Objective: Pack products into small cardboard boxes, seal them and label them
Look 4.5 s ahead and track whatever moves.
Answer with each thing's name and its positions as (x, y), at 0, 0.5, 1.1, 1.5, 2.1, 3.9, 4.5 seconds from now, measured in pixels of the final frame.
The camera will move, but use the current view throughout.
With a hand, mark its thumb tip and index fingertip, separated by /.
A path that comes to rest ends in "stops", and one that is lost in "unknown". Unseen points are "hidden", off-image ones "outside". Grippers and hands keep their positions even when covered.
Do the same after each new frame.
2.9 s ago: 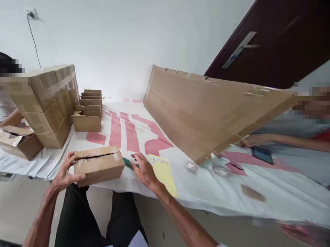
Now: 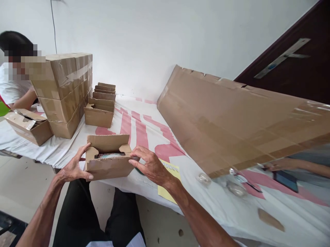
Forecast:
pink wet wipes pack: (109, 156) (109, 156) (109, 156) (109, 156) (109, 156) (131, 134) (127, 105)
left hand: (93, 176)/(91, 143) (97, 173)/(94, 145) (100, 163)/(99, 146) (102, 162)/(99, 151) (90, 161)/(83, 143) (96, 149)/(91, 116) (112, 109)/(107, 96)
right hand: (130, 159)/(127, 160) (128, 180)/(127, 180) (131, 159)/(127, 158) (123, 159)/(121, 154) (129, 155)/(128, 156) (140, 137)/(130, 121) (144, 108)/(135, 98)

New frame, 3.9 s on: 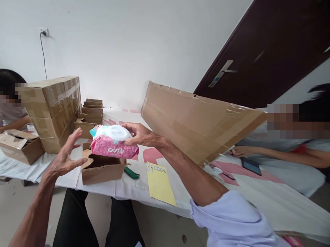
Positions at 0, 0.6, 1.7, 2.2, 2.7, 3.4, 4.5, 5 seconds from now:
small cardboard box: (103, 167) (103, 167) (103, 167) (103, 167) (103, 167) (106, 160) (108, 163) (110, 161)
pink wet wipes pack: (114, 142) (110, 120) (109, 115) (113, 110) (109, 111) (90, 135) (91, 132) (93, 125)
left hand: (88, 159)/(82, 131) (98, 124)/(93, 113) (89, 110)/(95, 111) (88, 104)/(97, 104) (100, 127)/(94, 104) (85, 141)/(81, 134) (89, 137)/(92, 132) (94, 129)/(94, 125)
right hand: (123, 145)/(115, 132) (121, 121)/(116, 113) (122, 115)/(115, 110) unknown

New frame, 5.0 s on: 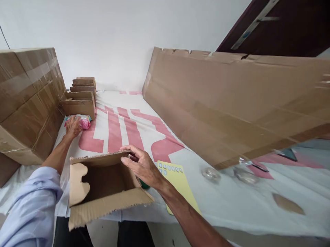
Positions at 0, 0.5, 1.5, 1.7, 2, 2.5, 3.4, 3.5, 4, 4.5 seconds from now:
small cardboard box: (106, 187) (109, 175) (82, 138) (71, 133) (71, 133) (72, 127) (76, 118) stops
green utility knife: (145, 185) (145, 185) (145, 185) (145, 185) (127, 172) (130, 173) (132, 170) (134, 170) (129, 176) (132, 179)
pink wet wipes pack: (79, 123) (87, 122) hidden hidden hidden hidden hidden hidden hidden hidden
right hand: (123, 159)/(120, 154) (132, 151)/(129, 149) (104, 124)/(107, 126) (95, 115)/(96, 117) (122, 170)/(122, 166) (135, 180)/(129, 171) (131, 178)/(131, 166) (135, 181)/(134, 167) (134, 184)/(131, 172) (135, 183)/(133, 175)

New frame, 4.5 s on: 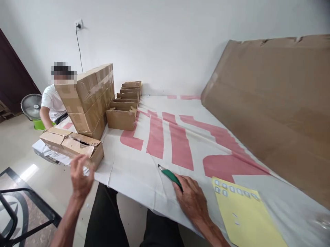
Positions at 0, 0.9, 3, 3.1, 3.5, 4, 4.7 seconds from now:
green utility knife: (171, 177) (171, 175) (192, 186) stops
small cardboard box with torn tape: (82, 150) (87, 153) (113, 160) (113, 160) (130, 176) stops
left hand: (91, 163)/(89, 157) (81, 148)/(71, 142) unknown
right hand: (174, 182)/(172, 175) (175, 180)/(173, 173) (160, 169)/(152, 160) (161, 169)/(154, 160) (145, 168)/(138, 166) (138, 161)/(135, 163) (129, 161)/(128, 160)

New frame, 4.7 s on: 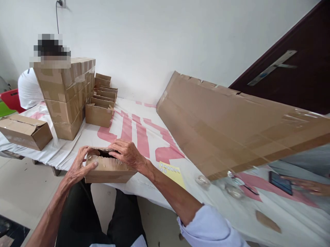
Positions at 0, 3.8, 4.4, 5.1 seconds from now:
right hand: (109, 152)/(108, 151) (204, 173)/(204, 172) (192, 165)/(190, 164) (124, 156)/(118, 156)

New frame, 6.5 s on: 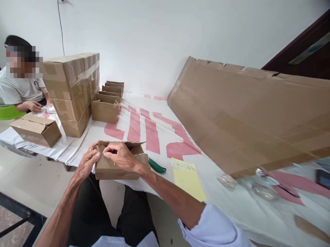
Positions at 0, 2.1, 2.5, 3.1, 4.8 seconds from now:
small cardboard box with torn tape: (121, 161) (118, 160) (121, 166) (122, 162) (128, 122)
blue product packet: hidden (114, 161) (114, 163) (124, 146) (129, 139)
left hand: (101, 154)/(102, 160) (100, 174)/(105, 170) (109, 175)/(107, 150) (111, 165)/(101, 136) (116, 142)/(113, 136)
right hand: (105, 153)/(105, 157) (124, 162)/(124, 161) (122, 161)/(122, 161) (134, 139)/(134, 146) (148, 143)/(139, 142)

